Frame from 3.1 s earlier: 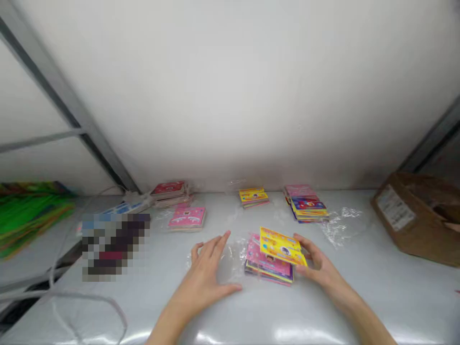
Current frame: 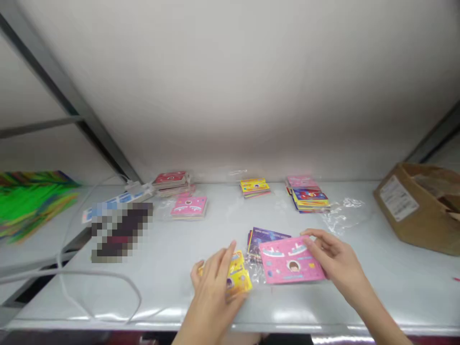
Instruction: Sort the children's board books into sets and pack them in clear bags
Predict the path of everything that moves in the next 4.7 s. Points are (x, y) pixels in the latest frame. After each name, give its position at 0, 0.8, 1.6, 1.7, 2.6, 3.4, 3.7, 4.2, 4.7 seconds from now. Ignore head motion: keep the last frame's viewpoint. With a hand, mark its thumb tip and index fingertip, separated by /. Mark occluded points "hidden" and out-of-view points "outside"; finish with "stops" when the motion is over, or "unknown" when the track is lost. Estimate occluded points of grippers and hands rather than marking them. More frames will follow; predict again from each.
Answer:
clear plastic bag: (236, 275) (240, 284) (246, 291) (243, 289) (245, 297) (252, 303) (252, 303) (245, 302) (244, 300)
yellow board book: (230, 275) (240, 283) hidden hidden hidden hidden hidden hidden hidden
pink board book: (291, 261) (288, 271) (260, 290) (257, 286) (245, 303) (240, 309) (240, 309) (239, 307) (237, 305)
purple board book: (268, 241) (268, 241) (268, 241) (268, 241) (268, 241) (273, 243) (283, 239) (292, 276) (295, 278)
left hand: (230, 287)/(234, 245) (242, 298)/(247, 254) (254, 313)/(251, 259) (250, 307)/(248, 255) (254, 314)/(258, 262) (253, 329)/(253, 271) (251, 327)/(253, 269) (248, 317)/(248, 265) (242, 310)/(246, 265)
right hand: (303, 240)/(301, 238) (296, 244)/(292, 245) (284, 273)/(273, 250) (292, 267)/(278, 254) (271, 301)/(254, 303) (285, 241)/(288, 238) (300, 236)/(299, 235) (295, 245)/(290, 248) (295, 247)/(292, 250)

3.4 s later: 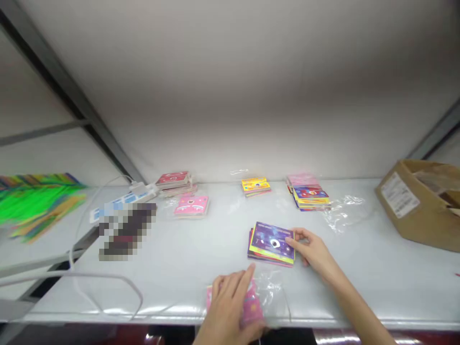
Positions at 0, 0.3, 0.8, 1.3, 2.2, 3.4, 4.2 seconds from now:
clear plastic bag: (253, 298) (253, 298) (246, 297) stops
purple board book: (274, 241) (283, 236) (291, 272) (294, 274) (289, 276) (288, 272) (287, 272)
left hand: (255, 323)/(254, 267) (253, 321)/(254, 266) (250, 311)/(250, 262) (244, 305)/(248, 261) (253, 310)/(249, 262) (253, 305)/(248, 263) (252, 301)/(247, 260)
right hand: (286, 238)/(288, 236) (300, 233)/(299, 232) (295, 242)/(291, 245) (295, 244)/(293, 247) (300, 248)/(296, 249) (296, 244)/(291, 243) (298, 246)/(293, 245)

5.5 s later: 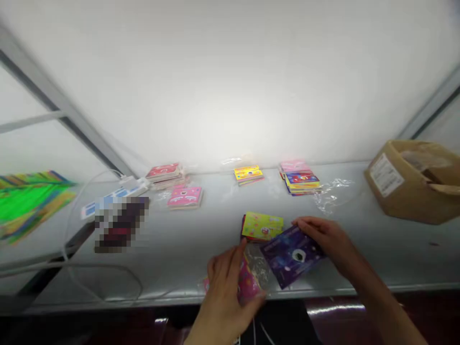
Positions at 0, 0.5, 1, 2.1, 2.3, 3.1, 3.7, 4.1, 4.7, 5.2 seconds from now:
clear plastic bag: (243, 277) (245, 276) (246, 281) (244, 277) (242, 278) (239, 272) (253, 268) (252, 268) (256, 268) (264, 271)
purple board book: (293, 255) (260, 271) (249, 279) (235, 280) (233, 280) (232, 273) (249, 271) (247, 270) hidden hidden
lime green board book: (263, 226) (263, 226) (263, 226) (269, 228) (272, 225) (282, 243) (279, 241) (277, 242) (258, 266) (259, 272)
left hand: (255, 292)/(246, 242) (259, 292)/(250, 241) (264, 297)/(254, 245) (255, 295)/(248, 246) (253, 292)/(246, 246) (255, 288)/(242, 241) (272, 275)/(259, 235) (270, 274)/(255, 234) (279, 276)/(267, 236) (284, 293)/(270, 241)
right hand: (295, 223)/(290, 227) (273, 248)/(266, 232) unknown

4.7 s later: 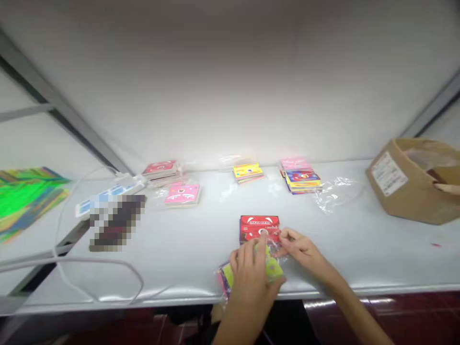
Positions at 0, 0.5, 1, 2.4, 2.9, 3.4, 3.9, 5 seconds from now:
clear plastic bag: (255, 268) (263, 272) (252, 271) (250, 269) (247, 274) (235, 266) (242, 263) (256, 268)
lime green board book: (257, 267) (257, 274) (245, 273) (243, 272) (242, 275) (234, 267) (238, 265) hidden
red board book: (259, 229) (259, 229) (260, 228) (273, 219) (282, 211) (275, 238) (265, 246) (257, 269)
left hand: (278, 277)/(267, 236) (283, 295)/(270, 241) (261, 292)/(252, 239) (257, 291)/(249, 240) (252, 292)/(248, 242) (241, 276)/(232, 236) (252, 274)/(239, 233) (267, 281)/(258, 238)
right hand: (281, 242)/(273, 258) (289, 225)/(284, 230) (282, 227)/(281, 235) (293, 220)/(294, 223) (296, 223)/(295, 214) (292, 231)/(287, 221) (284, 240)/(275, 222) (277, 251)/(268, 258)

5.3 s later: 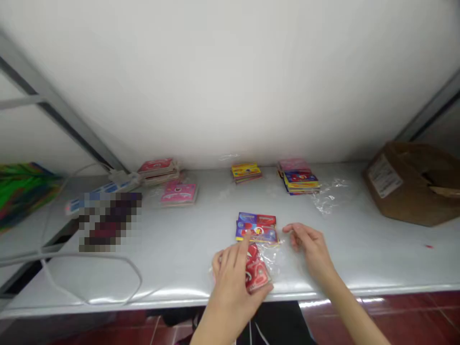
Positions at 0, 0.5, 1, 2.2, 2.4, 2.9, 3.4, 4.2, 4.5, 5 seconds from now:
clear plastic bag: (253, 265) (249, 261) (250, 260) (238, 257) (239, 257) (240, 258) (246, 258) (248, 257) (251, 257) (254, 260)
red board book: (249, 268) (246, 262) (248, 261) (238, 259) (237, 258) (238, 261) hidden hidden hidden hidden
blue and red board book: (257, 227) (260, 225) (257, 220) (285, 214) (274, 225) (264, 232) (256, 249) (250, 251) (253, 253) (256, 257)
yellow board book: hidden hidden hidden (255, 219) (255, 219) (255, 219) (255, 219) (255, 219) (263, 222) (264, 219)
left hand: (263, 286)/(250, 235) (259, 280)/(249, 231) (261, 281)/(252, 232) (245, 270)/(242, 231) (243, 268)/(238, 230) (245, 268)/(238, 229) (255, 270)/(248, 230) (256, 269)/(243, 227) (258, 270)/(247, 228) (260, 276)/(250, 231)
right hand: (293, 226)/(282, 233) (283, 227)/(280, 227) (285, 225)/(283, 223) (303, 219)/(303, 210) (295, 222)/(293, 214) (284, 229)/(278, 223) (281, 239)/(266, 243) (289, 219)/(281, 219) (293, 220)/(283, 219) (295, 220)/(285, 217)

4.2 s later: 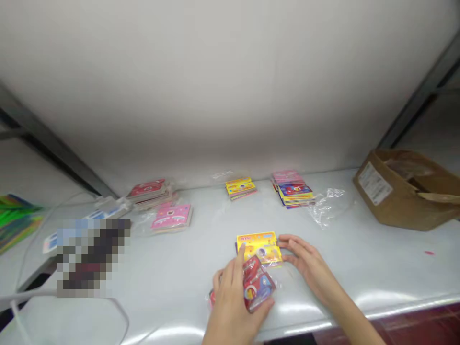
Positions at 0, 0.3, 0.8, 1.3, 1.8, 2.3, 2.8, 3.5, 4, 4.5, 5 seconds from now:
clear plastic bag: (251, 287) (254, 287) (257, 290) (272, 301) (266, 293) (244, 286) (244, 287) (248, 288) (252, 290) (254, 287) (261, 288)
blue and red board book: (252, 285) (255, 287) (257, 291) (271, 302) (265, 294) (246, 286) (245, 287) hidden hidden hidden hidden
yellow board book: (259, 247) (263, 249) (264, 247) (278, 251) (294, 241) (292, 249) (286, 265) (280, 278) (267, 290) (266, 289) (273, 294)
left hand: (260, 300)/(243, 251) (262, 302)/(247, 252) (265, 308)/(250, 256) (278, 324)/(260, 261) (273, 317)/(258, 260) (251, 295)/(238, 252) (251, 297)/(241, 252) (258, 302)/(250, 254) (260, 303)/(250, 255) (266, 308)/(252, 255) (271, 315)/(260, 261)
right hand: (290, 240)/(282, 239) (294, 240)/(284, 239) (296, 240)/(286, 236) (299, 240)/(300, 223) (301, 236)/(297, 234) (298, 241)/(293, 236) (289, 248)/(276, 245) (288, 254)/(272, 248) (287, 258)/(275, 270) (296, 240)/(286, 237) (297, 242)/(287, 239)

